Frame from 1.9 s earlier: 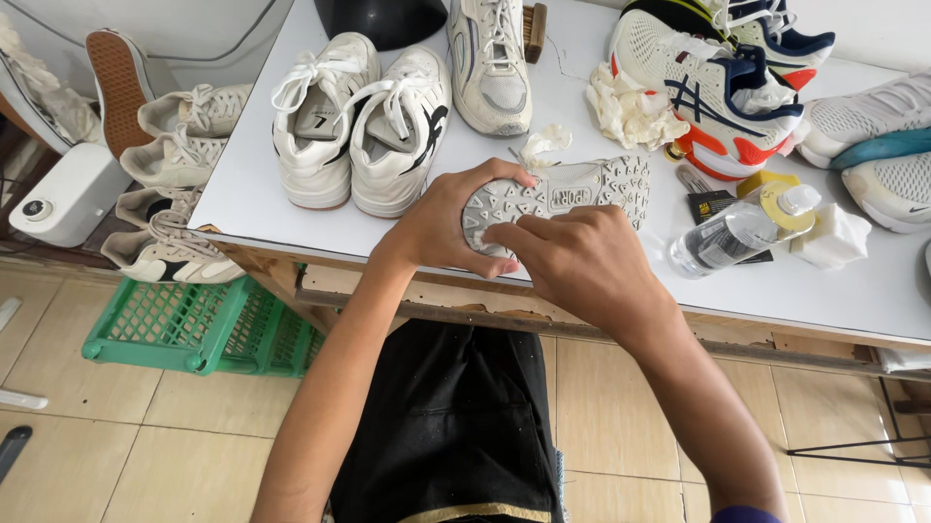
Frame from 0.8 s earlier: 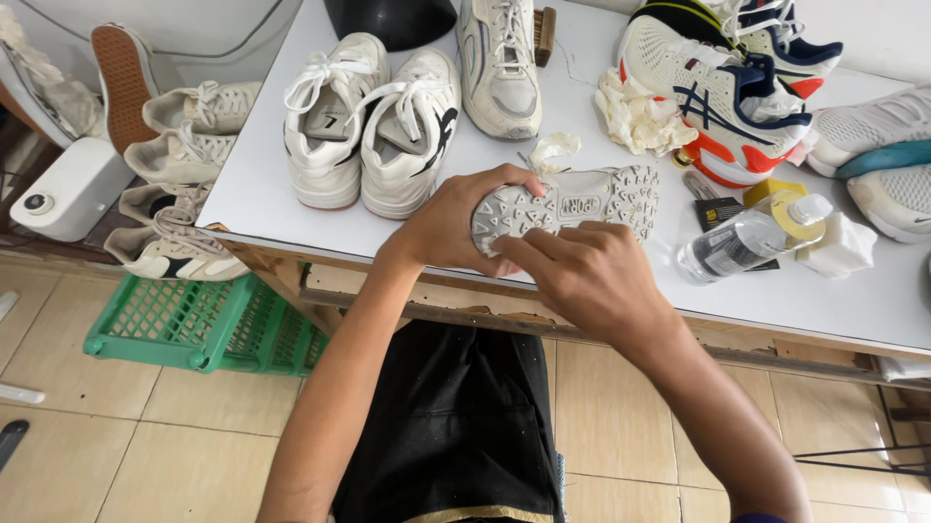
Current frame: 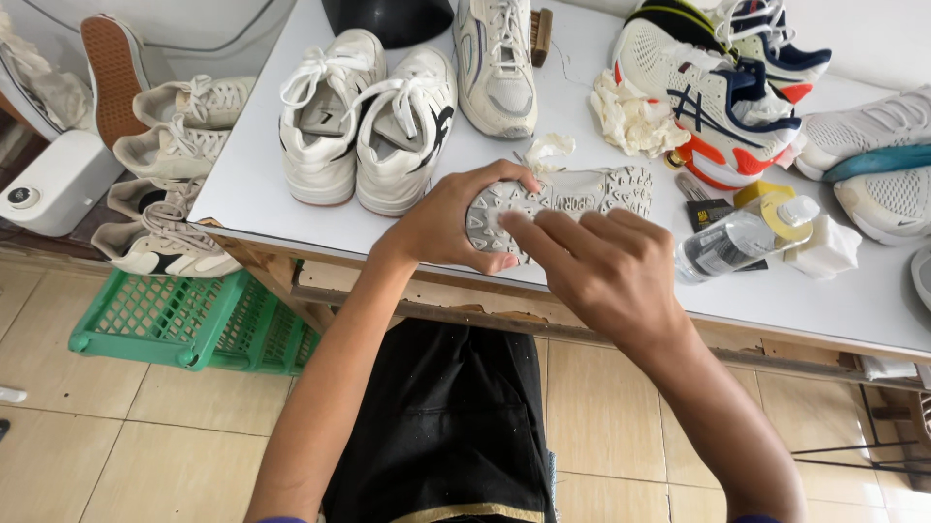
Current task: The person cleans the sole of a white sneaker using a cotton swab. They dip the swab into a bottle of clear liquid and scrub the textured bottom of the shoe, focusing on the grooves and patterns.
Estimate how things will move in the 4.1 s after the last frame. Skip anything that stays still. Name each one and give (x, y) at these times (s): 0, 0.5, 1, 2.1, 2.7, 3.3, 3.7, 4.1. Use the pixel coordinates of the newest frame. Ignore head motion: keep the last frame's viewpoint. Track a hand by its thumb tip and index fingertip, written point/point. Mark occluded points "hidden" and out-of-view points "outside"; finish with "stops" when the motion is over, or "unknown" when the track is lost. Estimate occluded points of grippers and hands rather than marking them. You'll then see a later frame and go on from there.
small white cotton swab wad: (495, 218) (535, 172) (492, 193) (494, 196) (530, 202) (530, 203) (538, 199) (511, 190)
right hand: (540, 232)/(513, 227) (570, 175)/(552, 179) (515, 200)/(507, 210) (529, 208)/(509, 211) (558, 208)/(541, 210) (557, 209)/(541, 210) (566, 207)/(551, 205) (541, 197)/(522, 196)

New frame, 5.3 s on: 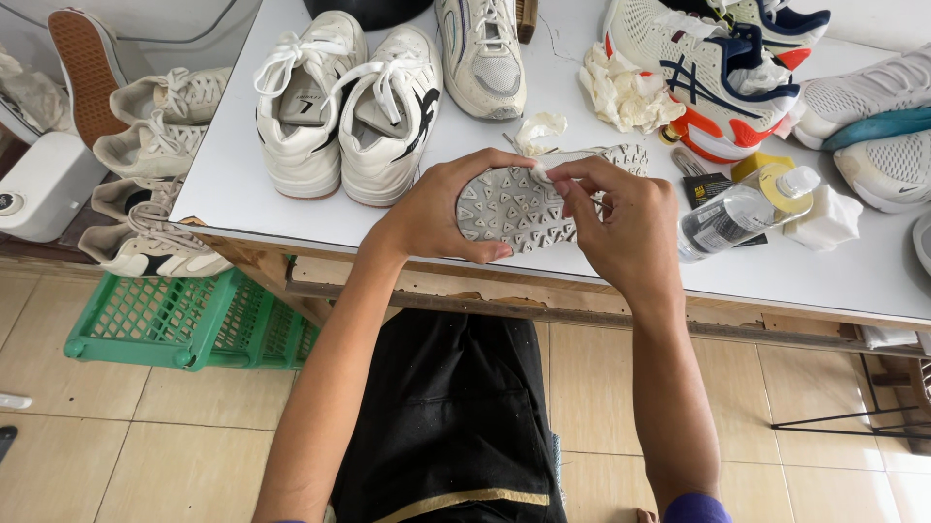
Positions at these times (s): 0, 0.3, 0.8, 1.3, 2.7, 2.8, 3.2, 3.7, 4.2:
small white cotton swab wad: (540, 173) (546, 174) (529, 178) (527, 178) (523, 171) (522, 168) (573, 160) (534, 175) (522, 172)
right hand: (569, 180)/(552, 177) (569, 196)/(552, 188) (550, 203)/(534, 192) (542, 202)/(530, 189) (543, 199)/(528, 181) (541, 196)/(527, 178) (591, 185)/(575, 173) (551, 200)/(536, 186) (540, 193)/(527, 181)

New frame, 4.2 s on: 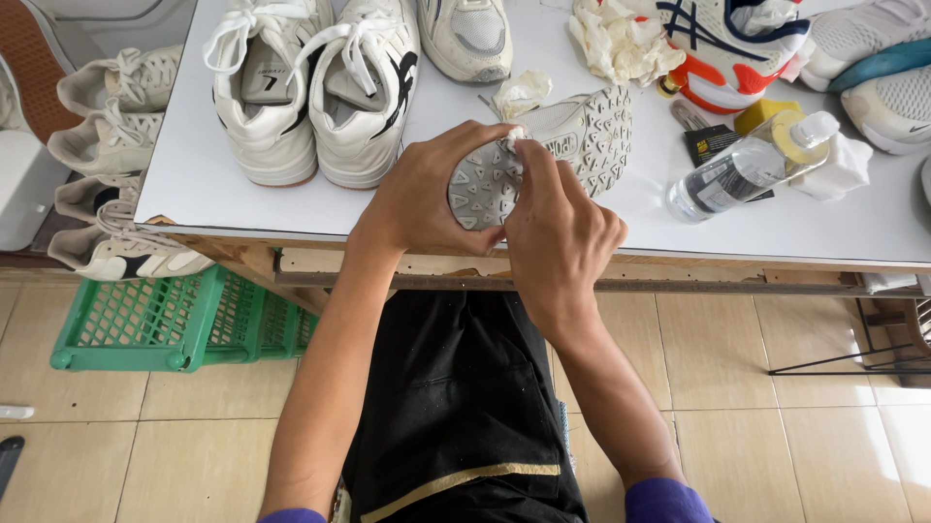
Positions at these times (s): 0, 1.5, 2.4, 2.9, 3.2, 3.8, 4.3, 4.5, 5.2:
small white cotton swab wad: (515, 138) (518, 142) (522, 147) (524, 134) (516, 138) (511, 155) (503, 144) (503, 143) (477, 164)
right hand: (536, 161)/(520, 148) (541, 163)/(523, 156) (541, 171)/(526, 160) (548, 151)/(530, 148) (540, 151)/(525, 150) (534, 166)/(515, 163) (528, 162)/(507, 154) (526, 158)/(506, 154) (508, 195)/(488, 175)

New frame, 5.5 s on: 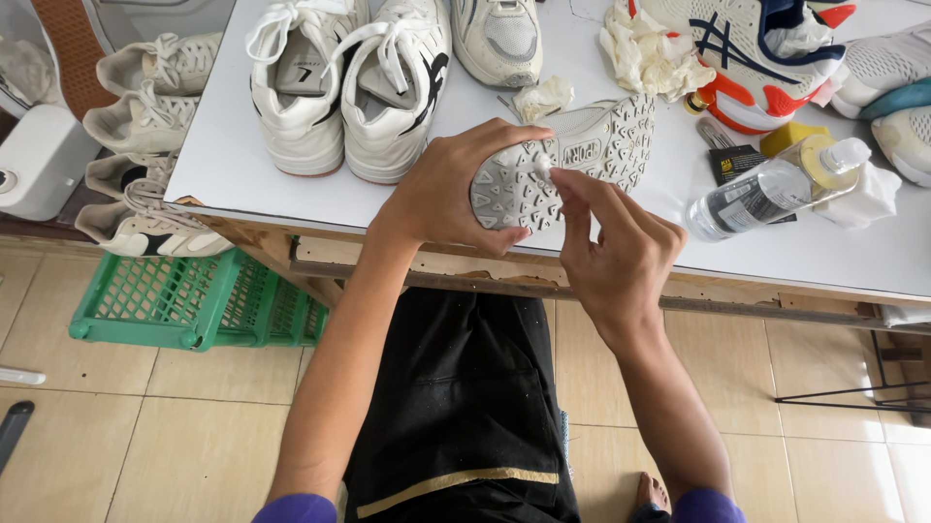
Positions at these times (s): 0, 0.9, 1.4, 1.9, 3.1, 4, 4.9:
small white cotton swab wad: (543, 164) (496, 179) (500, 180) (668, 167) (535, 226) (540, 213) (580, 188)
left hand: (533, 238)/(552, 136) (529, 244)/(555, 138) (530, 244)/(555, 140) (529, 252)/(553, 132) (529, 271)/(552, 143) (526, 262)/(552, 140) (523, 277)/(551, 140)
right hand: (574, 180)/(551, 174) (529, 182)/(516, 187) (529, 188)/(508, 193) (682, 174)/(675, 165) (560, 231)/(549, 235) (565, 209)/(556, 218) (593, 190)/(590, 189)

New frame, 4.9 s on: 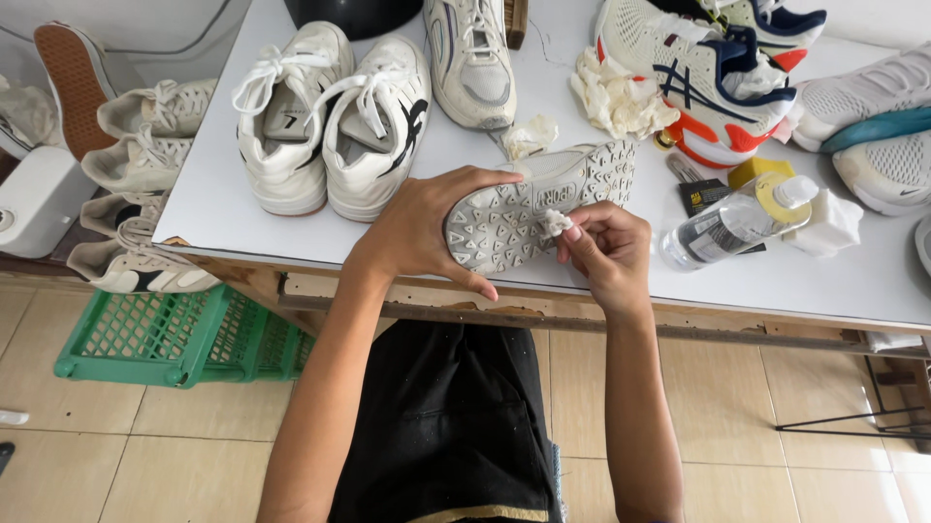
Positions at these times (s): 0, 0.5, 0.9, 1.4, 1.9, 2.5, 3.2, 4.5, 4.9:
small white cotton swab wad: (554, 222) (526, 229) (464, 265) (516, 235) (572, 187) (570, 197) (569, 195) (515, 255) (516, 250)
right hand: (566, 224)/(564, 223) (542, 235)/(537, 232) (490, 262)/(482, 273) (549, 224)/(527, 244) (581, 195)/(578, 193) (581, 203)/(577, 199) (581, 202)/(576, 199) (541, 259)/(526, 258) (542, 256)/(529, 255)

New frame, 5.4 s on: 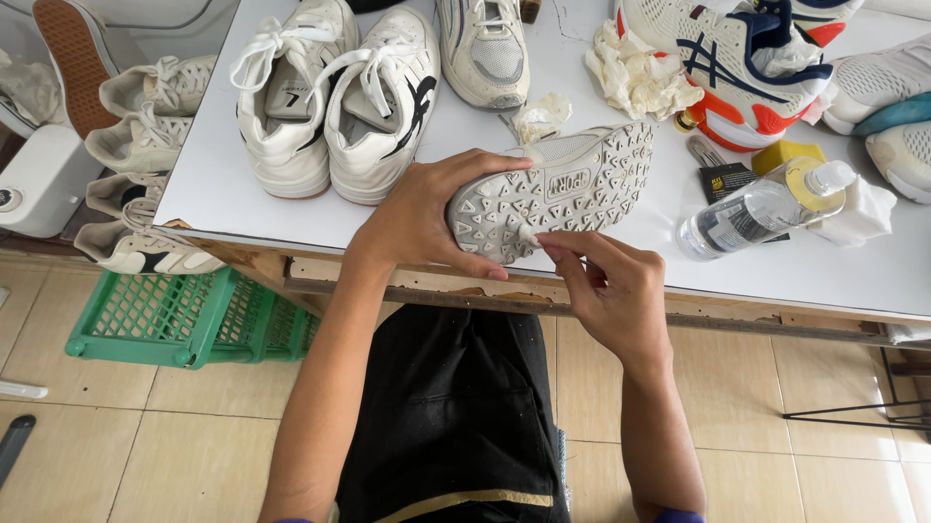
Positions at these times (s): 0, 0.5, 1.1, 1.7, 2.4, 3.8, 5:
white sneaker with gray textured sole: (550, 190) (548, 191) (542, 157) stops
small white cotton swab wad: (527, 237) (533, 235) (545, 234) (543, 240) (538, 230) (573, 235) (540, 243)
left hand: (511, 291)/(529, 168) (510, 293)/(527, 157) (551, 265)/(538, 179) (550, 264)/(537, 180) (550, 262)/(535, 182) (545, 263)/(528, 179) (541, 266)/(524, 179)
right hand: (553, 241)/(542, 241) (561, 242)/(545, 241) (568, 256)/(554, 244) (565, 263)/(548, 252) (559, 253)/(545, 241) (592, 254)/(578, 247) (562, 258)/(548, 252)

